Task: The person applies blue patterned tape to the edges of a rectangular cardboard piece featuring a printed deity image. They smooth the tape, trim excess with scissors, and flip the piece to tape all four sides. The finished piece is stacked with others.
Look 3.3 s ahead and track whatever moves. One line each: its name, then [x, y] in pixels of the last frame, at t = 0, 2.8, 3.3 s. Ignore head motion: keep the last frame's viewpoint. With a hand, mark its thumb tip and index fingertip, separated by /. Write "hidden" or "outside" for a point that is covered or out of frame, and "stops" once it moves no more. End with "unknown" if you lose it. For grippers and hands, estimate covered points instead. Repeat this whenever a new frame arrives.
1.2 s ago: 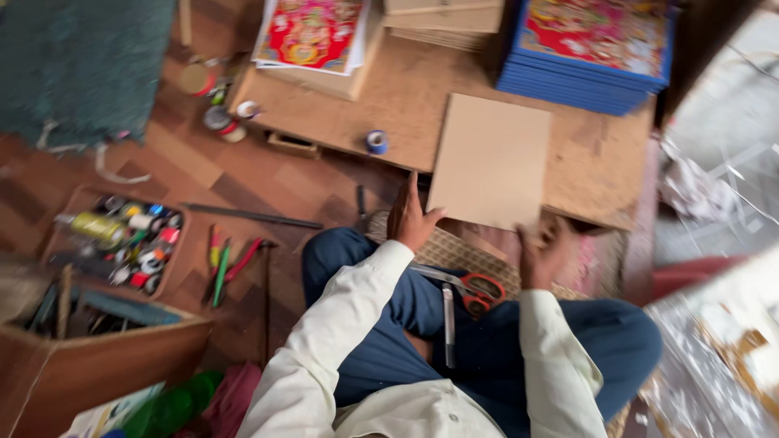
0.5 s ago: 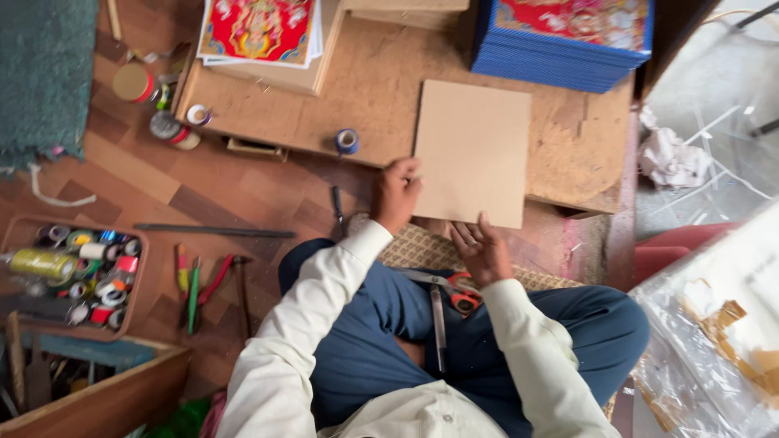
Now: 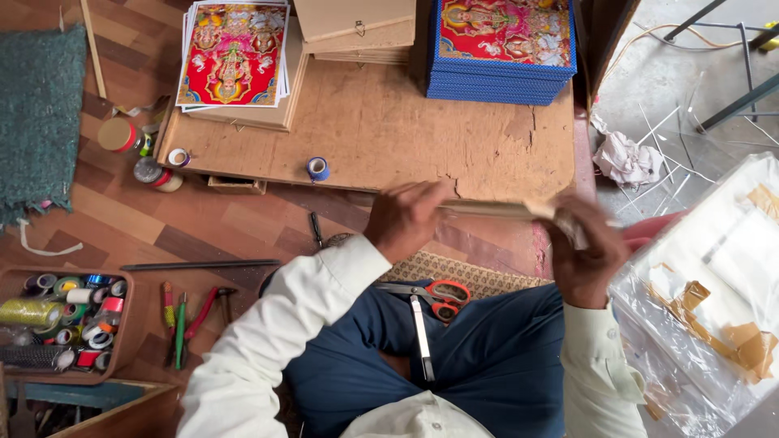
plain brown cardboard rectangle: [499, 209] [424, 173] [424, 173]
red printed deity picture: [232, 55] hidden [266, 84]
right hand: [542, 224]/[560, 208] [487, 236]/[492, 230] [486, 228]/[489, 223]

